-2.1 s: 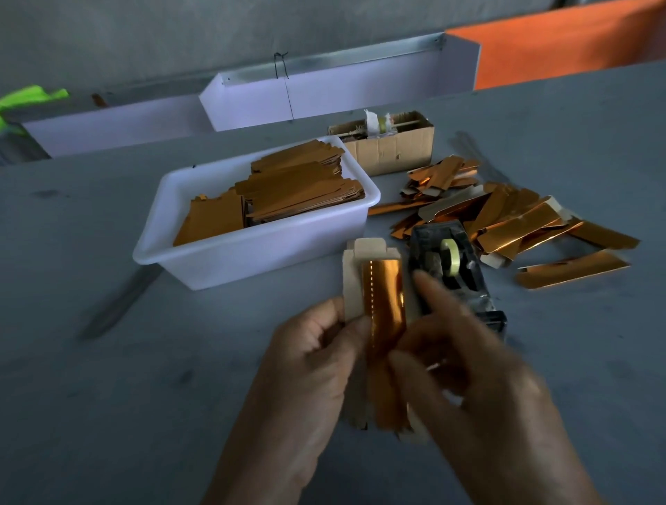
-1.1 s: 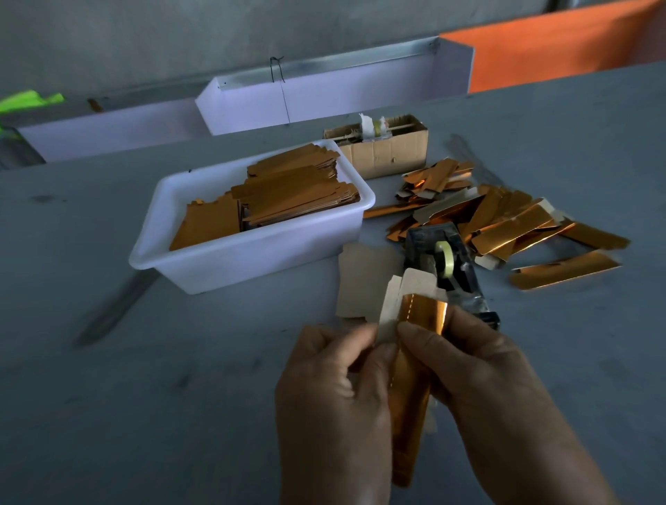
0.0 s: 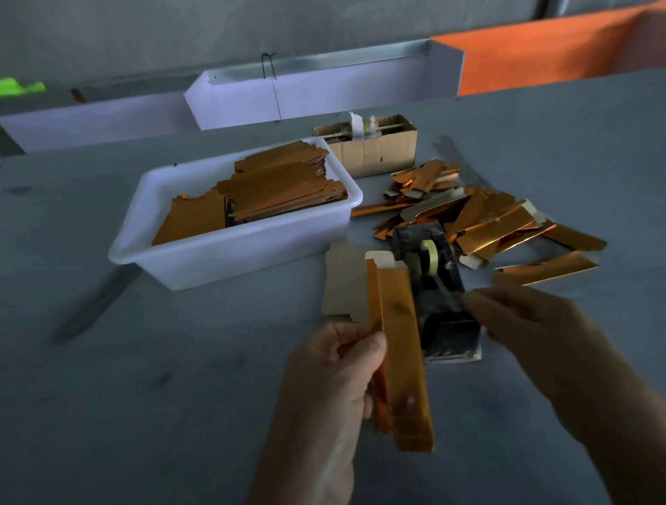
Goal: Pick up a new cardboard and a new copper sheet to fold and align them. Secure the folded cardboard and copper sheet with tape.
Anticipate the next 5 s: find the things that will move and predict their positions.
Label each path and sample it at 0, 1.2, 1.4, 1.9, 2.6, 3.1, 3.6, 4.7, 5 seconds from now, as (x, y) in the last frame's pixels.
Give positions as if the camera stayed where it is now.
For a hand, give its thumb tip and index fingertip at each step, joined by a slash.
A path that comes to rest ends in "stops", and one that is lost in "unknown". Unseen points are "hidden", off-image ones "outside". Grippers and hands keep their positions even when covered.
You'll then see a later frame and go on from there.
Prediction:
copper foil cardboard box blank: (399, 351) (455, 320) (459, 326) (459, 324) (456, 335) (450, 331) (452, 304) (487, 257) (487, 257)
left hand: (381, 335)/(391, 348) (438, 307)/(441, 312) (444, 304)/(450, 311) (453, 309)/(458, 314) (450, 321)/(465, 330) (438, 316)/(458, 335) (440, 315)/(444, 323) (355, 347)/(334, 349) (360, 318)/(327, 348)
right hand: (465, 293)/(456, 299) (454, 325)/(450, 333) (447, 324)/(448, 337) (508, 338)/(490, 325) (439, 330)/(448, 237) (436, 330)/(437, 255) (427, 337)/(463, 242) (499, 248)/(497, 220) (456, 281)/(444, 260)

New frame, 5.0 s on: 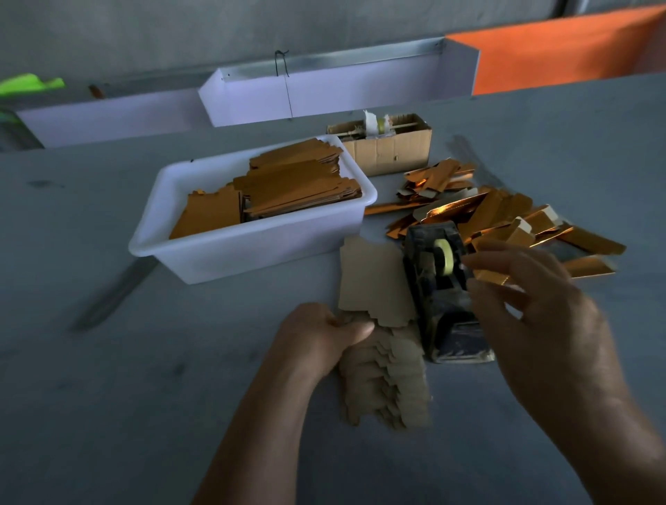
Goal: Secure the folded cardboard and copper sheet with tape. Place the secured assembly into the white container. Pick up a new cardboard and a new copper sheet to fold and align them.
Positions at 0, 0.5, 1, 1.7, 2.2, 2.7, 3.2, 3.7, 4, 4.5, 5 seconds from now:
copper foil cardboard box blank: (376, 281) (376, 281) (375, 270) (354, 258) (362, 305) (359, 319) (363, 325) (368, 307) (365, 314) (376, 351) (394, 352)
left hand: (372, 315)/(339, 344) (368, 320)/(338, 341) (369, 284)/(346, 308) (312, 295)/(319, 305) (356, 296)/(357, 296) (364, 309)/(362, 306) (374, 314)/(370, 305) (378, 306)/(383, 327) (383, 306)/(393, 329) (385, 346)/(383, 334) (384, 337)/(393, 325)
right hand: (471, 281)/(460, 260) (420, 293)/(408, 282) (385, 318)/(378, 285) (389, 279)/(389, 254) (385, 316)/(372, 332) (382, 319)/(385, 319) (382, 327)/(393, 335) (379, 312)/(366, 302) (371, 332)/(373, 304) (388, 325)/(371, 323) (385, 313)/(378, 317)

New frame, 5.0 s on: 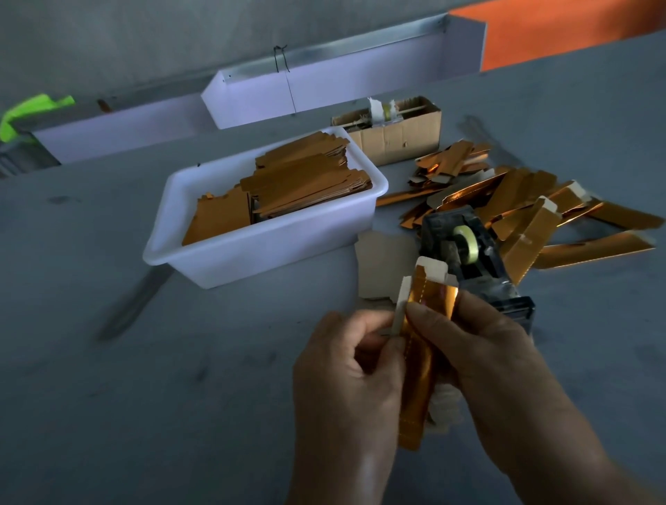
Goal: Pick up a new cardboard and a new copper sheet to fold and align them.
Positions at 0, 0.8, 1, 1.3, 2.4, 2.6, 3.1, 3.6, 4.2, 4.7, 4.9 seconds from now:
copper foil cardboard box blank: (420, 352) (430, 337) (427, 325) (421, 352) (426, 371) (425, 374) (428, 376) (428, 357) (396, 296) (416, 316) (415, 323)
left hand: (407, 334)/(416, 321) (408, 364)/(408, 349) (433, 381)/(428, 363) (403, 345)/(409, 343) (424, 364)/(419, 368) (426, 357)/(418, 369) (418, 352)/(413, 361) (421, 358)/(436, 342) (376, 278)/(378, 273) (405, 298)/(405, 300) (410, 287)/(406, 298)
right hand: (406, 308)/(399, 314) (411, 315)/(406, 330) (412, 318)/(393, 320) (415, 321)/(389, 315) (413, 326)/(398, 319) (408, 316)/(394, 315) (424, 310)/(404, 326) (425, 318)/(394, 317) (414, 313)/(390, 291) (420, 290)/(403, 291) (422, 297)/(407, 289)

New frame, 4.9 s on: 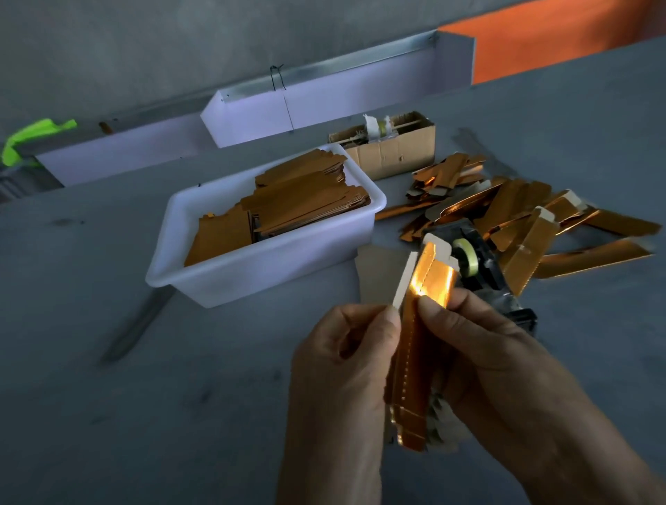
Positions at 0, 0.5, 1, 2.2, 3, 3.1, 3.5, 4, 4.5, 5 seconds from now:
copper foil cardboard box blank: (417, 340) (436, 355) (411, 353) (367, 342) (392, 361) (388, 359) (382, 337) (403, 400) (424, 400) (434, 356)
left hand: (411, 305)/(408, 315) (401, 314)/(394, 307) (383, 323)/(387, 299) (374, 323)/(378, 314) (396, 339)/(394, 322) (392, 336)/(383, 331) (381, 327)/(397, 360) (416, 373)/(429, 362) (430, 355)/(417, 349) (400, 371)/(399, 378)
right hand: (424, 314)/(408, 307) (431, 318)/(401, 309) (419, 321)/(414, 280) (385, 350)/(400, 343) (394, 359)/(393, 346) (381, 361)/(394, 345) (391, 358)/(396, 318) (413, 359)/(390, 338) (431, 338)/(406, 338) (422, 335)/(403, 341)

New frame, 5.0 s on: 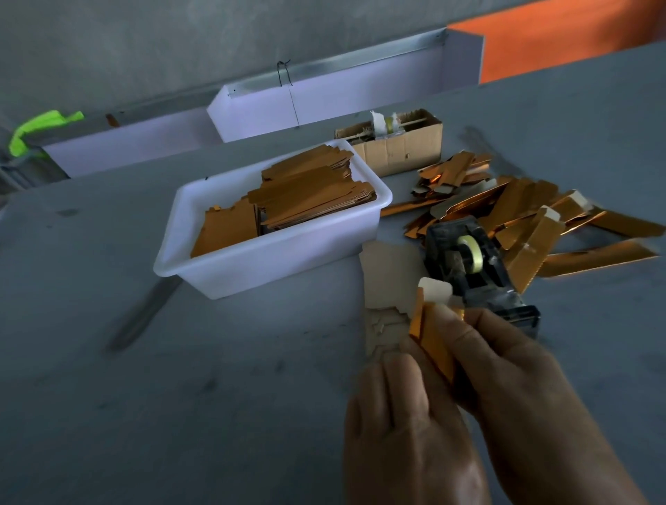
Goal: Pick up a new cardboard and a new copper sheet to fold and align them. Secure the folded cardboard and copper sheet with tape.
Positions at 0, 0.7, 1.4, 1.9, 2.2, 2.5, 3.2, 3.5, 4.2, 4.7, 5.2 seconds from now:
copper foil cardboard box blank: (438, 349) (435, 385) (470, 360) (502, 340) (498, 341) (511, 332) (511, 325) (502, 340) (500, 347) (491, 363) (492, 365)
left hand: (404, 364)/(402, 371) (452, 385)/(436, 379) (501, 358)/(475, 351) (492, 321)/(505, 327) (489, 322)/(497, 328) (503, 310)/(516, 316) (506, 302)/(511, 305) (524, 319)/(515, 303) (494, 322)/(520, 313) (489, 319)/(505, 335) (488, 339)/(506, 348)
right hand: (428, 326)/(408, 333) (457, 317)/(422, 316) (496, 299)/(503, 307) (528, 288)/(497, 302) (513, 315)/(513, 326) (507, 324)/(511, 334) (574, 312)/(572, 317) (564, 360)/(522, 339) (512, 346)/(517, 259) (471, 343)/(505, 283) (467, 355)/(493, 275)

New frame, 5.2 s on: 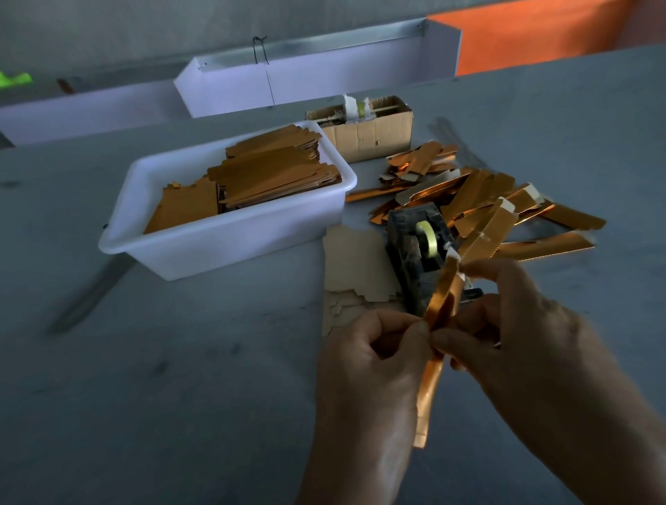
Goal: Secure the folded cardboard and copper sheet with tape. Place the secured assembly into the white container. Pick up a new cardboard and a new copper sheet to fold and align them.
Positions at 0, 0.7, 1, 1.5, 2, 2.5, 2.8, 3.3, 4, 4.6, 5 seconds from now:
copper foil cardboard box blank: (436, 344) (433, 330) (434, 335) (455, 187) (422, 171) stops
copper foil cardboard box blank: (358, 262) (358, 262) (358, 262) (358, 262) (358, 262) (358, 262) (357, 257) (322, 268) (323, 294) (324, 302) (342, 295)
left hand: (432, 317)/(446, 326) (411, 319)/(407, 324) (418, 318)/(421, 325) (328, 309)/(310, 317) (347, 301)/(327, 323) (328, 248)/(324, 283) (349, 260)/(333, 276) (294, 268)/(309, 276) (350, 294)/(335, 281) (334, 291)/(335, 290) (300, 291)/(325, 290)
right hand: (413, 333)/(443, 257) (432, 347)/(414, 302) (440, 351)/(418, 308) (454, 172)/(470, 166) (462, 191)/(470, 158) (424, 255)/(409, 241) (371, 289)/(363, 282) (367, 289)/(381, 238) (354, 299)/(350, 301) (361, 299)/(353, 314) (381, 291)/(367, 293)

